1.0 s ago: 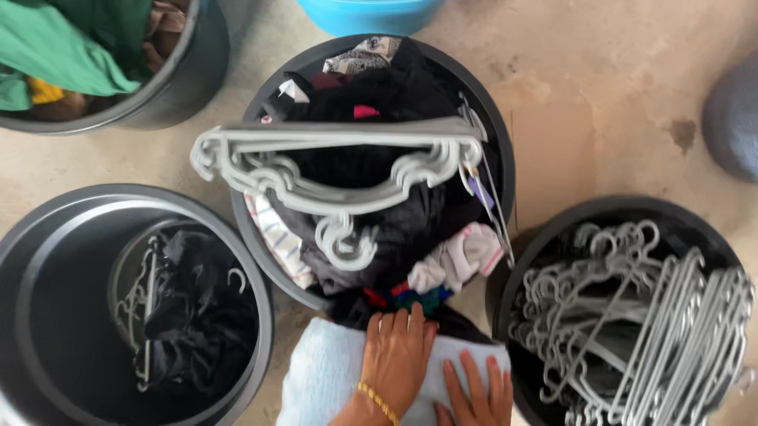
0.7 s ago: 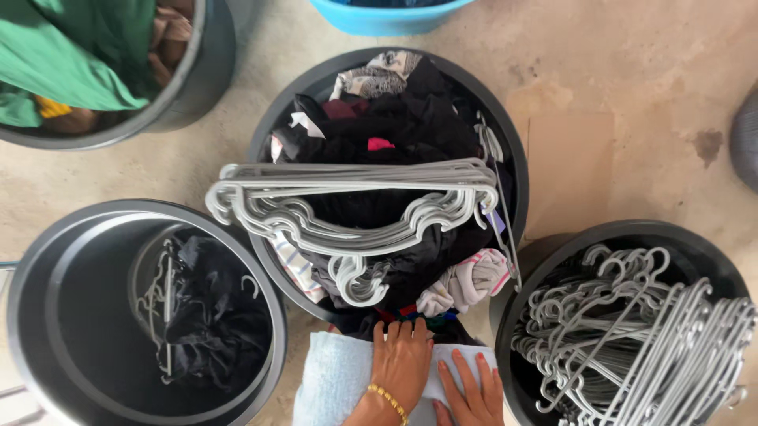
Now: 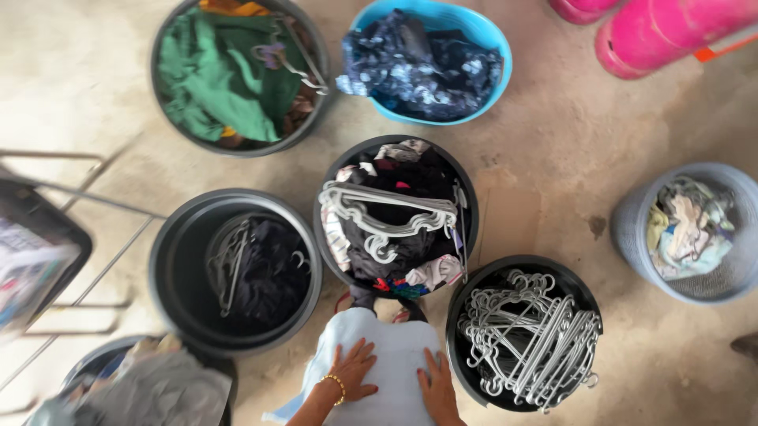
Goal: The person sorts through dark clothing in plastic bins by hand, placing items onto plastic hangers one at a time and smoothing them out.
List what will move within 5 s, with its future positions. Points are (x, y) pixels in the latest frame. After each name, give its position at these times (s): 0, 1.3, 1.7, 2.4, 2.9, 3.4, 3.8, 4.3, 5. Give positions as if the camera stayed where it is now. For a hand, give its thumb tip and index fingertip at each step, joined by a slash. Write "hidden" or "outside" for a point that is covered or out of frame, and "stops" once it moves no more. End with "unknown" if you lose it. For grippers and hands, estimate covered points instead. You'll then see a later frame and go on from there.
light blue towel: (379, 369) outside outside (306, 379) (327, 364) (379, 346) (378, 345) (372, 349) outside
red square wooden stool: hidden outside outside (300, 356) (321, 346) (365, 331) (371, 327) (366, 329) (394, 353)
left hand: (376, 393)/(374, 358) outside outside (287, 403)/(274, 395) (299, 378)/(283, 382) (369, 376)/(361, 383) (381, 368)/(364, 385) (369, 378)/(352, 389) outside
right hand: (414, 365)/(422, 340) outside outside (342, 374)/(345, 359) (360, 348)/(364, 325) (390, 305)/(378, 290) (382, 305)/(363, 290) (386, 312)/(371, 300) outside

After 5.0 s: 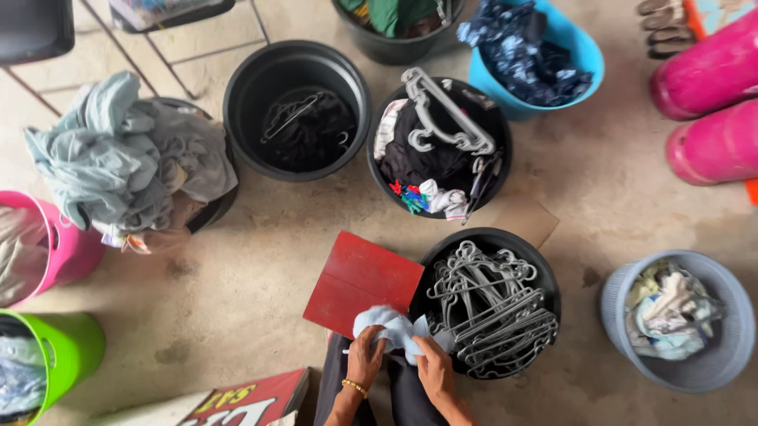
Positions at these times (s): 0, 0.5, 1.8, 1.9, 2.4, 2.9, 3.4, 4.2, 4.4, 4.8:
light blue towel: (396, 330) (368, 397) (274, 274) (268, 268) (281, 224) (304, 116) (365, 84) (440, 129) (440, 123) (428, 141)
left hand: (384, 343)/(382, 334) (348, 391)/(345, 380) (269, 261)/(270, 256) (267, 250)/(269, 244) (275, 205)/(278, 200) (268, 103)/(277, 94) (310, 73)/(319, 66) (394, 129)/(381, 128) (436, 125)/(435, 125) (472, 162)/(483, 142)
right hand: (419, 352)/(416, 340) (429, 423)/(432, 410) (323, 328)/(334, 320) (319, 323)/(326, 315) (318, 261)/(327, 254) (352, 169)/(363, 163) (400, 139)/(404, 136) (479, 193)/(481, 185) (494, 171)/(485, 189) (466, 179)/(475, 163)

